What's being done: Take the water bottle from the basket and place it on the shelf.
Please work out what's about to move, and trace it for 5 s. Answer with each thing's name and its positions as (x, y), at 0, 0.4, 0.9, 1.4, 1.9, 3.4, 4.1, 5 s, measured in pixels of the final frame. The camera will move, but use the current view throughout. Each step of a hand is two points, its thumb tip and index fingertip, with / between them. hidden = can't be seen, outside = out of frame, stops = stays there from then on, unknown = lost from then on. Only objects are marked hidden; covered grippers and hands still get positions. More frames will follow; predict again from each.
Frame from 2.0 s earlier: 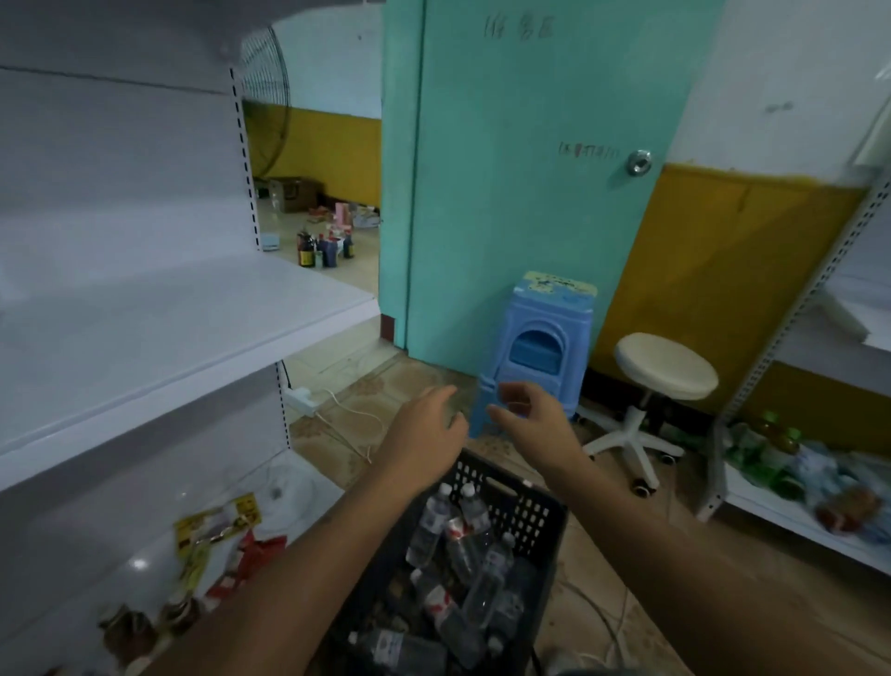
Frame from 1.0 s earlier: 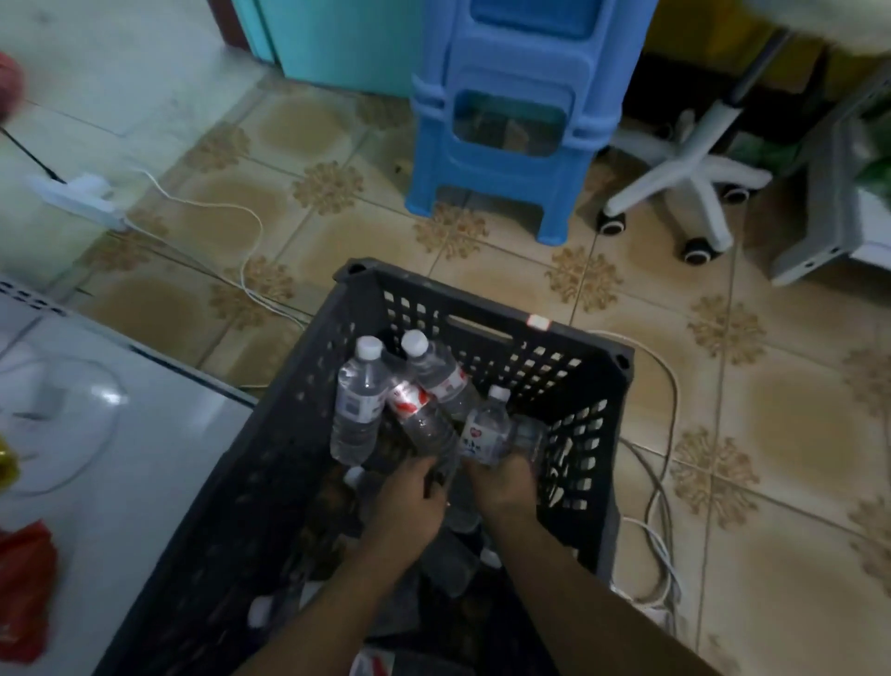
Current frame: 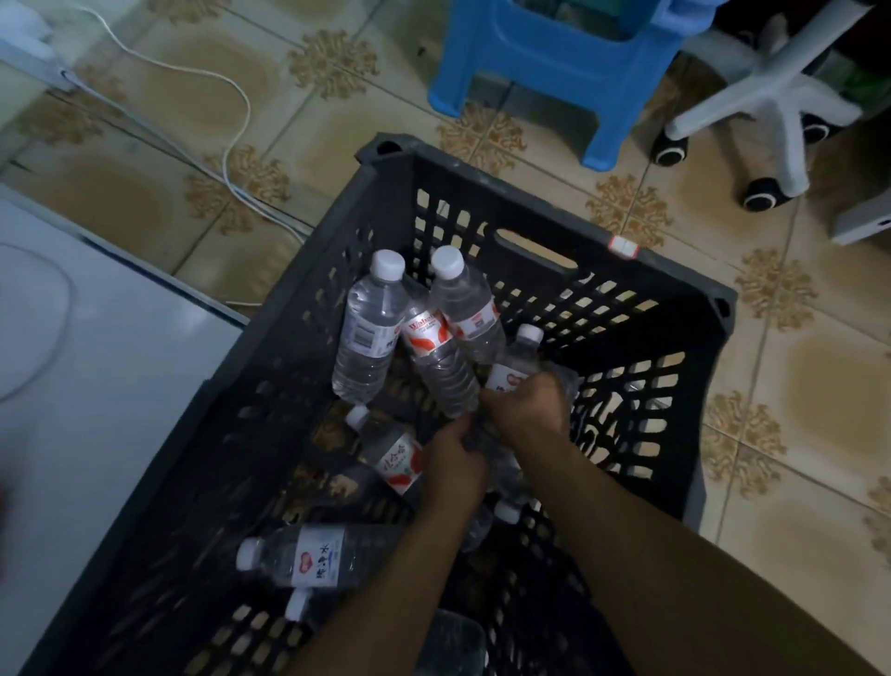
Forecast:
water bottle with white heart-logo label: (507, 390) (551, 342) hidden hidden hidden hidden hidden hidden
left hand: (490, 440)/(499, 425) (520, 406)/(564, 402) unknown
right hand: (480, 390)/(513, 386) (483, 346)/(555, 339) unknown

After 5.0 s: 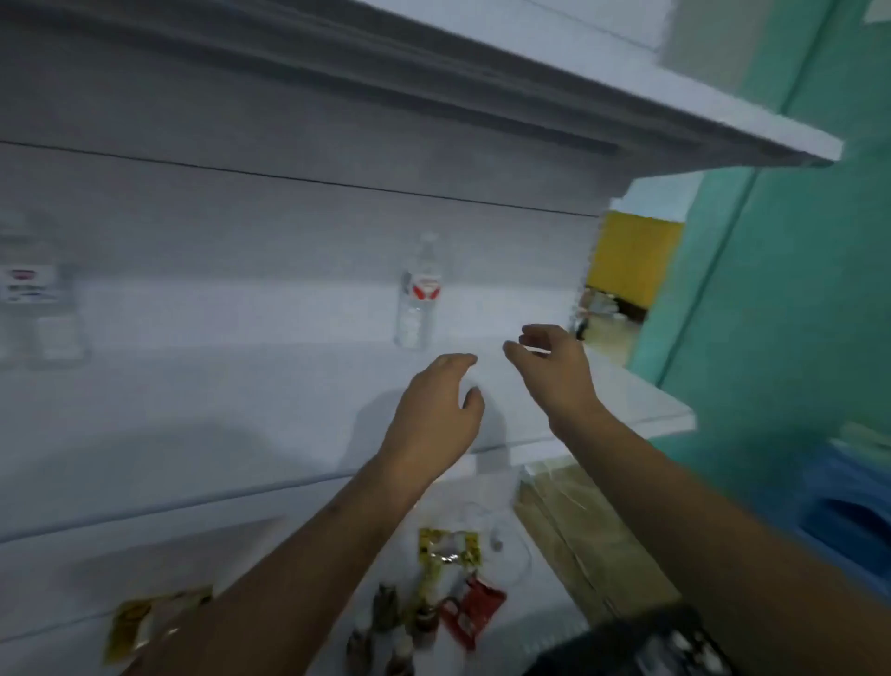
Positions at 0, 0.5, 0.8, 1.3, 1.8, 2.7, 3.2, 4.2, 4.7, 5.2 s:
water bottle with red Wahaha label: hidden outside outside outside outside (809, 523) (599, 357) (469, 300) (452, 290) (452, 295)
left hand: (480, 383)/(477, 348) (788, 575)/(785, 539) (741, 637)/(743, 621) outside outside (777, 564)/(790, 506) (573, 405)/(569, 346) (474, 393)/(475, 385) (476, 390)/(473, 371) (471, 393)/(468, 378)
right hand: (507, 340)/(522, 326) (825, 533)/(840, 527) (767, 627)/(777, 627) outside outside (787, 554)/(826, 538) (558, 400)/(609, 373) (445, 320)/(470, 317) (433, 312)/(460, 301) (459, 342)/(492, 326)

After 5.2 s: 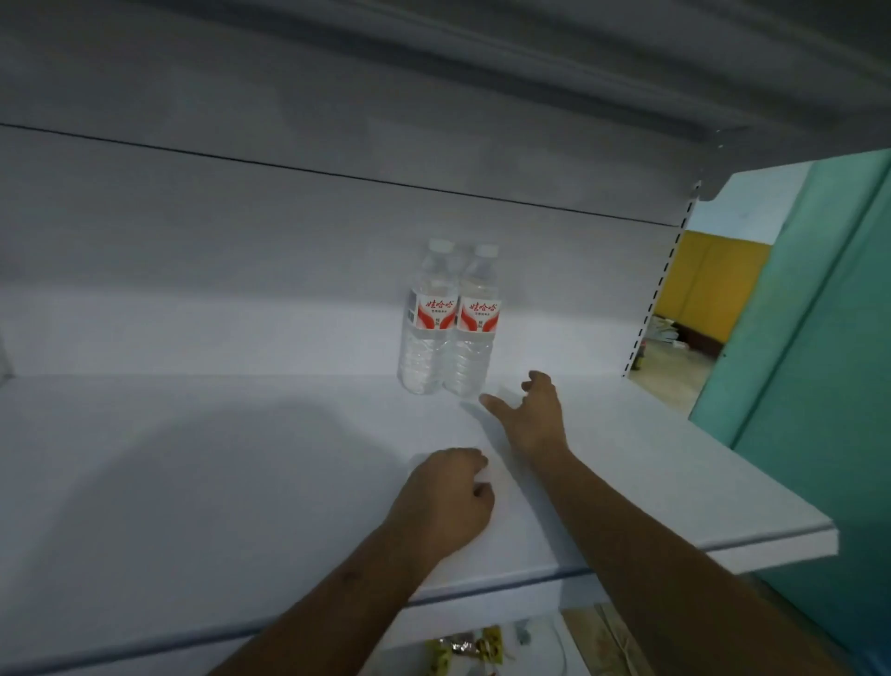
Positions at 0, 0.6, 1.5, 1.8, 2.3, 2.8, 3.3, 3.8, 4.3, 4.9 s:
water bottle with red Wahaha label: outside outside outside outside outside outside outside (643, 445) (566, 436) (536, 332)
left hand: (489, 475)/(489, 446) outside outside outside outside outside outside (583, 553)/(591, 437) (514, 525)/(506, 433) (535, 517)/(514, 447)
right hand: (482, 390)/(530, 369) outside outside outside outside outside outside (575, 517)/(629, 454) (507, 497)/(557, 453) (505, 372)/(537, 359)

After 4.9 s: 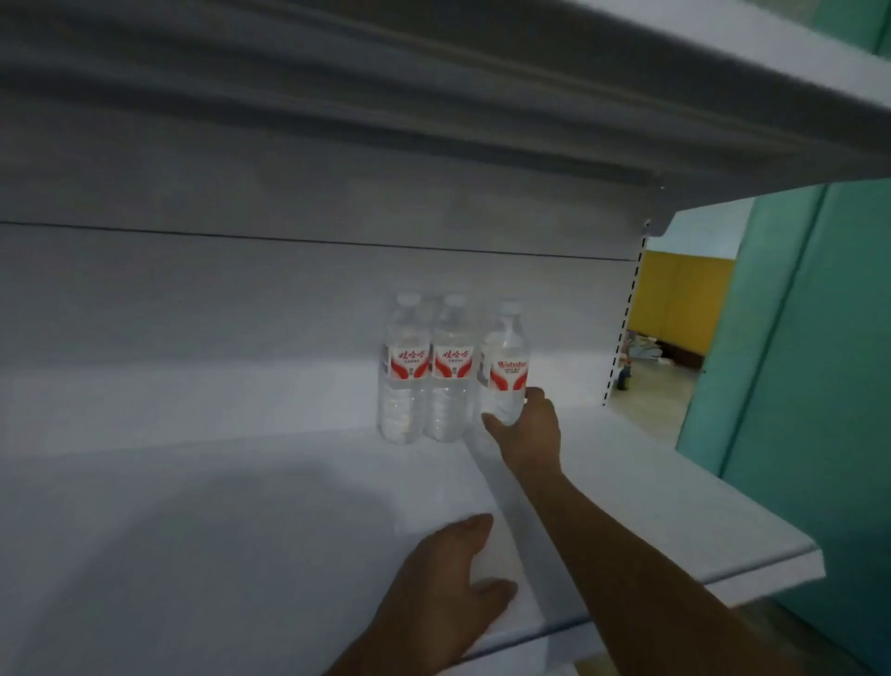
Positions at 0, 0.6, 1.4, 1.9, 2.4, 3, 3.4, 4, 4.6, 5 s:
water bottle with red Wahaha label: (505, 376) (489, 361) stops
water bottle with red Wahaha label: outside outside outside outside outside outside outside outside (553, 481) (559, 400)
left hand: (515, 571)/(491, 496) (523, 577)/(496, 502) outside outside outside outside outside outside (533, 520)/(557, 459) (530, 535)/(510, 479)
right hand: (481, 416)/(512, 399) (468, 401)/(496, 381) outside outside outside outside outside outside (512, 524)/(575, 509) (531, 428)/(575, 419)

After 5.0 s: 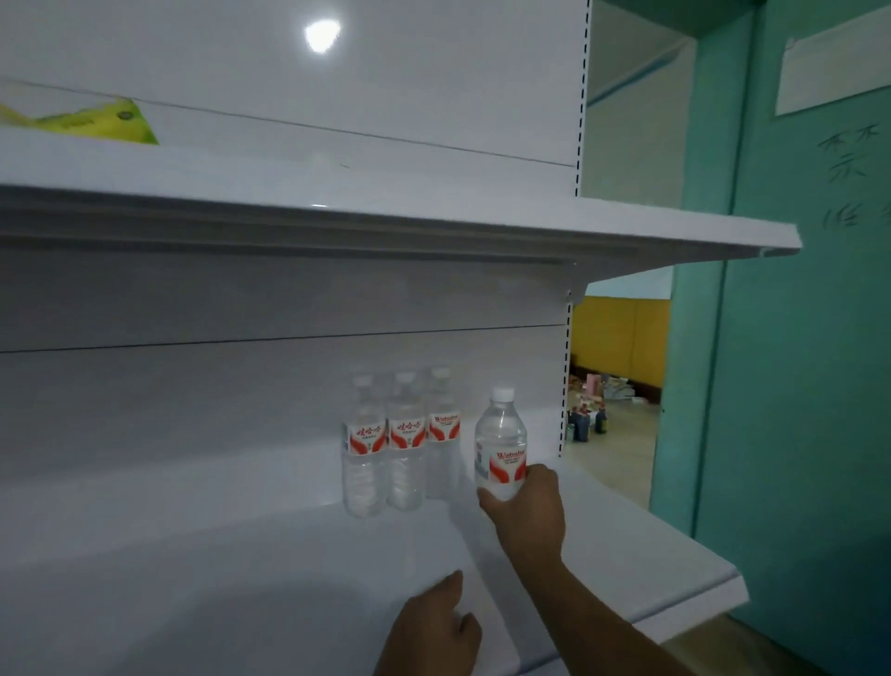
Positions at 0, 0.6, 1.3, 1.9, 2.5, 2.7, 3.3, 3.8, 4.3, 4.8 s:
water bottle with red Wahaha label: (501, 460) (481, 422) stops
left hand: (472, 592)/(455, 541) (487, 585)/(479, 541) (485, 591)/(474, 551) outside outside outside outside outside outside outside
right hand: (475, 490)/(514, 477) (460, 442)/(492, 434) (515, 484)/(535, 454) outside outside outside outside outside outside/(47, 617) outside

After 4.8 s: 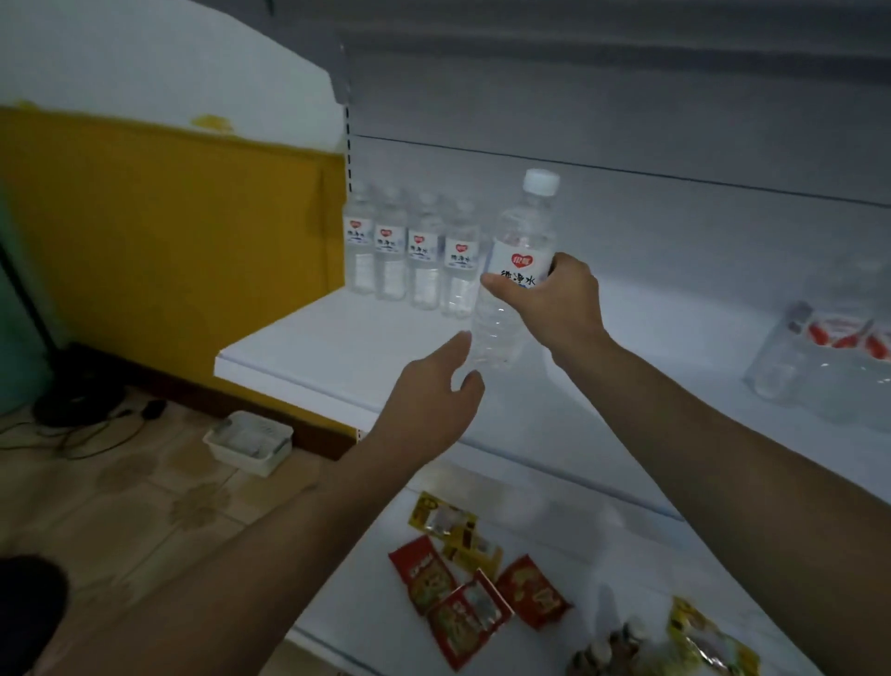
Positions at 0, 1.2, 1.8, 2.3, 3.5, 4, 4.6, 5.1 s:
water bottle with white heart-logo label: (515, 269) (502, 266) (562, 286) hidden hidden hidden hidden hidden
left hand: (483, 365)/(473, 322) (511, 400)/(502, 368) (808, 473)/(804, 426) outside outside outside outside outside
right hand: (481, 274)/(514, 270) (481, 289)/(518, 275) (812, 423)/(812, 406) outside outside outside outside outside

